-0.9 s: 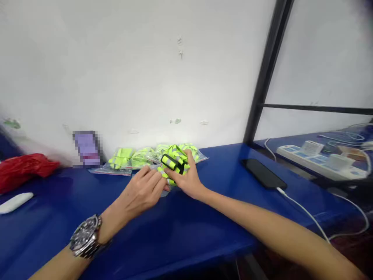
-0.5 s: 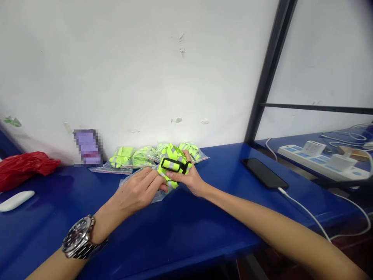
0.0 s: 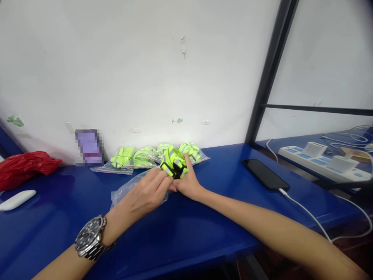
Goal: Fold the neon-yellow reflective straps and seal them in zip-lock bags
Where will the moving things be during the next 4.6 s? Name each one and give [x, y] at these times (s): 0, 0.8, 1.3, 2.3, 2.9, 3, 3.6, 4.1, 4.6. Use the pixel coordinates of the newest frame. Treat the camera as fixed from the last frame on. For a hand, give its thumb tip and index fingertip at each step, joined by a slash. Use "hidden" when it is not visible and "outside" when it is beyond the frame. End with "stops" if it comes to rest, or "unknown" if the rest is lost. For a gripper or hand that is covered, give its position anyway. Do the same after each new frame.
neon-yellow reflective strap: [174, 163] [170, 164] [167, 163] [166, 170] [169, 173] [169, 173] [168, 172] [166, 172] [165, 179]
clear zip-lock bag: [134, 191] [133, 191] [129, 187] [125, 187] [126, 185] [126, 184] [125, 185] [124, 184] [123, 188]
left hand: [173, 186]/[173, 185] [168, 185]/[161, 163] [165, 179]/[157, 158] [161, 184]/[158, 161] [164, 181]/[161, 161] [165, 181]/[161, 161] [161, 183]/[162, 164] [162, 183]/[156, 156] [162, 185]/[170, 165]
right hand: [165, 182]/[177, 160] [162, 176]/[175, 160] [157, 185]/[169, 160] [165, 184]/[161, 173] [162, 189]/[167, 178] [161, 190]/[164, 176] [161, 188]/[164, 174] [161, 187]/[164, 165] [160, 195]/[155, 183]

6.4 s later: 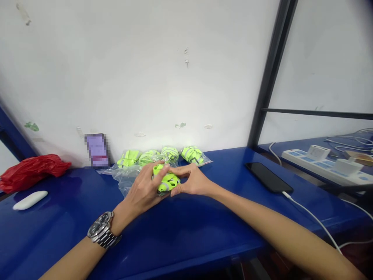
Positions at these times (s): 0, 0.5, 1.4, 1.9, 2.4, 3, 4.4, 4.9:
neon-yellow reflective strap: [166, 180] [167, 189] [163, 189] [157, 187] [164, 187] [149, 185] [151, 182] [167, 179]
clear zip-lock bag: [134, 180] [138, 184] [158, 192] [157, 191] [164, 190] [159, 192] [152, 184] [169, 182]
left hand: [171, 188]/[169, 169] [171, 199]/[170, 183] [174, 198]/[167, 175] [182, 202]/[186, 185] [178, 195]/[160, 164] [183, 201]/[177, 178] [193, 208]/[195, 187] [185, 194]/[178, 164]
right hand: [171, 199]/[164, 174] [166, 207]/[161, 179] [168, 189]/[168, 181] [175, 188]/[180, 188] [169, 186]/[180, 185] [169, 187]/[185, 186] [165, 195]/[168, 185] [169, 186]/[170, 172]

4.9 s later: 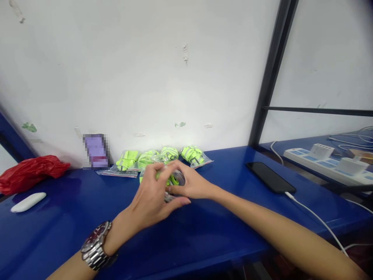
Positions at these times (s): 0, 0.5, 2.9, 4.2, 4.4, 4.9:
neon-yellow reflective strap: [165, 180] [153, 178] [163, 182] [161, 187] stops
clear zip-lock bag: [168, 184] [153, 175] [163, 176] [161, 183] stops
left hand: [184, 196]/[177, 165] [150, 152]/[154, 157] unknown
right hand: [168, 188]/[169, 173] [176, 166]/[174, 167] [184, 157]/[186, 148] [176, 163]/[179, 165] [176, 163]/[178, 167] [169, 166]/[173, 170]

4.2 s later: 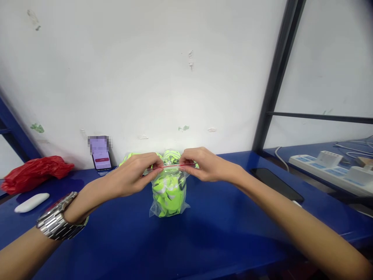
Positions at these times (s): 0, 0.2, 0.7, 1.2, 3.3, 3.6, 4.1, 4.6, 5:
neon-yellow reflective strap: [169, 194] [169, 196] [168, 197] [168, 197] [216, 155] [212, 155] [217, 156] stops
clear zip-lock bag: [170, 191] [170, 191] [168, 193] [168, 193] [217, 156] [212, 156] [220, 158] stops
neon-yellow reflective strap: [126, 159] [126, 159] [126, 159] [126, 159] [125, 163] [110, 162] [157, 179] stops
clear zip-lock bag: [123, 163] [123, 163] [123, 163] [123, 163] [124, 165] [107, 161] [161, 181] stops
left hand: [161, 171]/[159, 173] [159, 171]/[158, 175] [165, 173]/[162, 177] [165, 173]/[162, 176] [117, 174]/[120, 174] [105, 157]/[106, 157] [175, 196]/[174, 203] [171, 201]/[171, 207] [170, 203]/[170, 208]
right hand: [183, 169]/[185, 171] [183, 169]/[184, 173] [176, 172]/[180, 176] [177, 171]/[179, 174] [220, 161]/[215, 150] [207, 160]/[202, 150] [171, 190]/[175, 201] [172, 197]/[173, 205] [175, 200]/[171, 205]

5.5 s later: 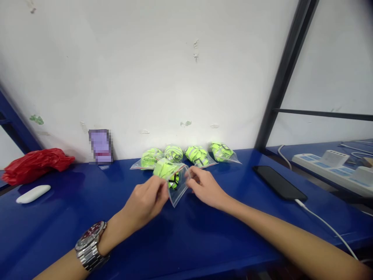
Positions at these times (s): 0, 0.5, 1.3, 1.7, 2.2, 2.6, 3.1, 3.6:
neon-yellow reflective strap: [167, 172] [170, 175] [172, 182] [182, 166] [177, 191] [175, 182] [180, 179] [181, 179]
clear zip-lock bag: [172, 179] [176, 178] [176, 183] [161, 166] [141, 141] [147, 150] [128, 151] [131, 168]
left hand: [165, 187]/[166, 191] [154, 166]/[159, 171] [151, 169]/[148, 181] [132, 156]/[133, 161] [125, 151]/[127, 153] [132, 156]/[123, 152] [106, 158]/[101, 157] [155, 167]/[154, 155]
right hand: [188, 181]/[188, 182] [189, 173]/[192, 171] [182, 188]/[179, 177] [192, 170]/[192, 166] [196, 174]/[194, 171] [192, 170]/[197, 172] [203, 158]/[205, 163] [205, 160]/[206, 162]

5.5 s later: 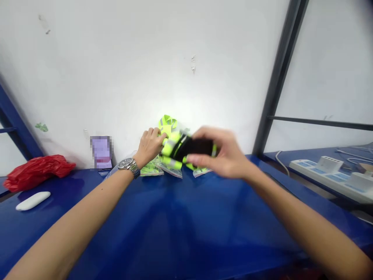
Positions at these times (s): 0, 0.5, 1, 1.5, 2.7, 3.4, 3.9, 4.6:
neon-yellow reflective strap: [175, 143] [175, 168] [174, 170] [172, 168] [173, 168] [172, 172] stops
left hand: [162, 143]/[165, 141] [155, 153]/[159, 144] [181, 210]/[179, 190] [180, 202]/[174, 199] [162, 181]/[162, 186] [169, 188]/[169, 191] [171, 190]/[170, 182] [179, 187]/[179, 187]
right hand: [189, 159]/[191, 149] [189, 203]/[184, 203] [187, 195]/[185, 187] [187, 196]/[183, 191] [198, 188]/[193, 170] [194, 197]/[186, 169] [190, 199]/[182, 179] [187, 198]/[185, 189]

